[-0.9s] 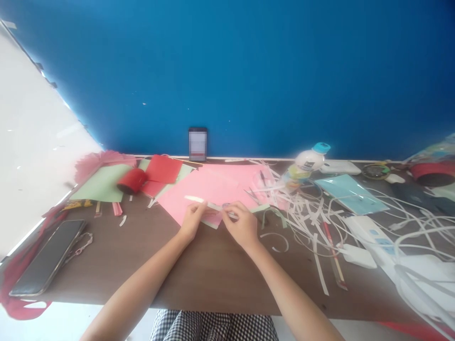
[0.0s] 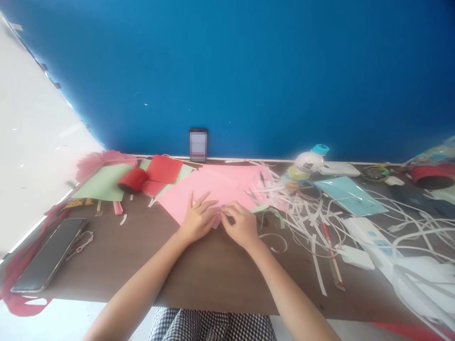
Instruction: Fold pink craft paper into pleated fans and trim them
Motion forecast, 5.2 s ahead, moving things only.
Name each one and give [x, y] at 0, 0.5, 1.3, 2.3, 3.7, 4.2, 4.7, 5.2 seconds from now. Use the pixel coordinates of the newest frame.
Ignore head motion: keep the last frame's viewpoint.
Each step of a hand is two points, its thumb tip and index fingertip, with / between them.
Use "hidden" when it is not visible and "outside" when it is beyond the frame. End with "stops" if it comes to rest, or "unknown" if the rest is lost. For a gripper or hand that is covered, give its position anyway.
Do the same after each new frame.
pale green paper strip: [212, 209] [211, 212] [181, 211] stops
pale green paper strip: [259, 208] [259, 208] [239, 214] [215, 211] [220, 214] [220, 213] [222, 202] [218, 203]
thin roll of double-sided tape: [229, 217] [241, 209] [263, 195] [257, 202] [230, 219] [230, 219] [225, 215] [225, 212]
left hand: [213, 214]/[220, 210] [214, 213]/[217, 215] [229, 220]/[233, 217] [203, 196]/[205, 191] [225, 209]/[226, 203] [226, 209]/[227, 205] [210, 196]/[209, 192] [204, 191]/[205, 188]
right hand: [224, 212]/[220, 212] [224, 213]/[217, 215] [257, 198]/[264, 188] [256, 198]/[251, 192] [229, 207]/[238, 187] [230, 207]/[238, 188] [229, 209]/[227, 202] [229, 210]/[223, 204]

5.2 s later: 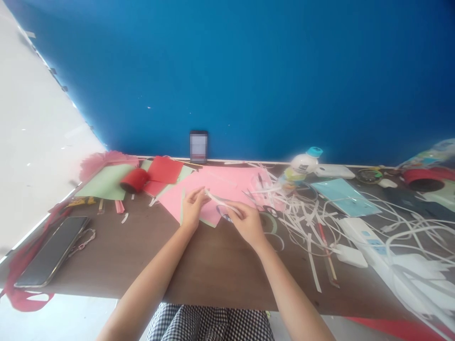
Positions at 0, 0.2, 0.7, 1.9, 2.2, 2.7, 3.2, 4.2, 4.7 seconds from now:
pale green paper strip: [218, 201] [220, 205] [223, 201] [217, 201] [217, 202] [218, 197] [208, 195] [210, 197] [203, 195]
thin roll of double-sided tape: [225, 210] [226, 212] [229, 210] [234, 207] stops
left hand: [204, 190]/[205, 187] [206, 193]/[211, 189] [211, 196]/[217, 197] [203, 191]/[207, 192] [202, 191]/[206, 191] [217, 197]/[221, 195] [205, 190]/[208, 189] [215, 196]/[219, 195] [208, 192]/[212, 192]

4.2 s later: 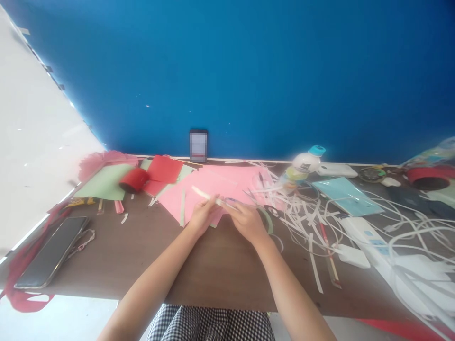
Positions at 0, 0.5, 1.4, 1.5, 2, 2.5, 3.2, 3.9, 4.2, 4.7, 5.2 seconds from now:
pale green paper strip: [210, 197] [203, 196] [208, 210] [210, 210] [210, 208] [210, 207] [222, 205] [225, 209] [225, 210] stops
thin roll of double-sided tape: [231, 206] [232, 208] [233, 213] [234, 214] [239, 204] [240, 208] [261, 217] stops
left hand: [215, 197]/[220, 195] [207, 192]/[212, 192] [220, 209]/[224, 210] [222, 210]/[224, 212] [211, 194]/[213, 191] [210, 195]/[213, 197] [213, 197]/[214, 198] [224, 211]/[229, 211] stops
right hand: [234, 209]/[220, 202] [231, 210]/[223, 202] [231, 207]/[226, 208] [231, 209]/[225, 209] [246, 197]/[245, 188] [242, 200]/[250, 212] [223, 209]/[223, 203] [229, 208]/[224, 208] stops

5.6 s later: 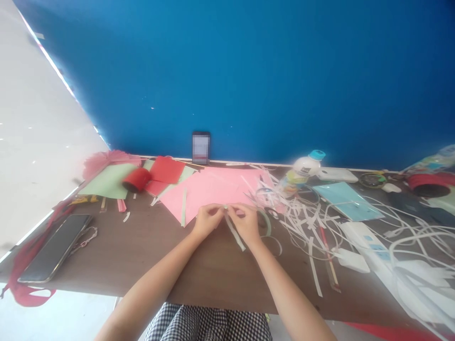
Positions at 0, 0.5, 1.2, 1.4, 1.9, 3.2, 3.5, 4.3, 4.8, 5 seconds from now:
pale green paper strip: [184, 208] [184, 208] [184, 208] [184, 208] [184, 208] [184, 208] [184, 208] [177, 200] [186, 207] [174, 215]
pale green paper strip: [235, 230] [219, 216] [221, 212] [221, 211] hidden [234, 200] [230, 208] [231, 202] [219, 191] [220, 192]
pink craft paper sheet: [205, 192] [205, 192] [205, 192] [205, 192] [205, 192] [205, 192] [205, 192] [202, 193] [198, 200] [201, 203]
white tape backing strip: hidden hidden hidden hidden hidden [284, 196] [295, 212] hidden hidden hidden
left hand: [223, 209]/[227, 210] [223, 207]/[224, 210] [223, 207]/[224, 209] [224, 207]/[228, 210] [223, 211]/[229, 216] [218, 201]/[222, 207] [221, 206]/[224, 211] [187, 203]/[186, 193] [192, 213]/[200, 209] [176, 205]/[184, 198]
right hand: [230, 207]/[227, 207] [225, 209]/[225, 211] [230, 207]/[226, 207] [230, 208]/[225, 208] [230, 211]/[226, 212] [310, 196]/[310, 194] [300, 216]/[301, 204] [228, 188]/[230, 189] [216, 191]/[221, 188] [217, 194]/[218, 190]

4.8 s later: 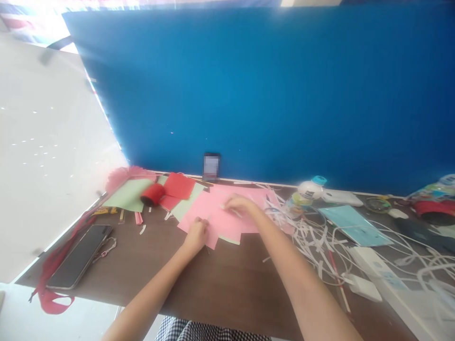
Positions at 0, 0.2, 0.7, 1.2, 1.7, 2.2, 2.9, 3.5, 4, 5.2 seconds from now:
pale green paper strip: [198, 224] [188, 231] [162, 222] stops
pale green paper strip: [229, 209] [230, 210] [230, 207] [228, 208] [222, 213] [217, 209] [215, 209] [215, 209] [218, 210] [222, 210]
pink craft paper sheet: [209, 217] [212, 220] [212, 219] [216, 221] [227, 244] [220, 248] [221, 247] [220, 247] [220, 243] [221, 241]
left hand: [203, 229]/[210, 225] [188, 221]/[195, 214] [208, 202]/[202, 195] [209, 196]/[206, 194] [211, 209]/[213, 207] [212, 209]/[217, 208] [212, 211]/[218, 207] [211, 208]/[216, 208] [207, 205]/[212, 206] [206, 205]/[210, 206]
right hand: [226, 209]/[231, 206] [227, 212]/[228, 208] [228, 212]/[229, 211] [227, 214]/[229, 213] [225, 212]/[227, 215] [215, 207]/[216, 211] [212, 208]/[214, 211] [211, 207]/[214, 211] [223, 212]/[225, 216] [231, 211]/[234, 212]

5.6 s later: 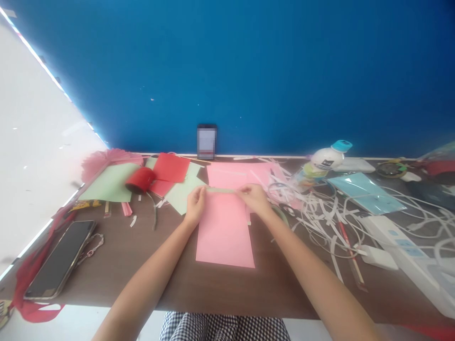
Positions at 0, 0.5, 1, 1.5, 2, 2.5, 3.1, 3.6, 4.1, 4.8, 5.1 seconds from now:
pale green paper strip: [223, 190] [222, 190] [228, 193] [232, 196] [235, 197] [239, 197] [238, 196] [238, 201] [234, 197] [232, 202] [233, 201]
pink craft paper sheet: [225, 225] [224, 225] [230, 230] [232, 234] [235, 237] [234, 235] [234, 236] [229, 241] [225, 236] [221, 245] [225, 243]
left hand: [205, 188]/[209, 189] [205, 187]/[209, 189] [220, 190]/[216, 181] [232, 201]/[221, 207] [236, 198]/[232, 203] [235, 197]/[235, 199] [234, 198]/[232, 200] [244, 203]/[239, 204] [221, 194]/[219, 190] [221, 197]/[221, 199] [221, 199]/[221, 201]
right hand: [236, 191]/[237, 193] [236, 190]/[237, 193] [238, 193]/[240, 195] [240, 196]/[241, 198] [242, 197]/[242, 200] [244, 196]/[247, 195] [248, 197]/[248, 195] [243, 201]/[243, 204] [252, 198]/[248, 194] [242, 208]/[239, 210] [244, 205]/[241, 209]

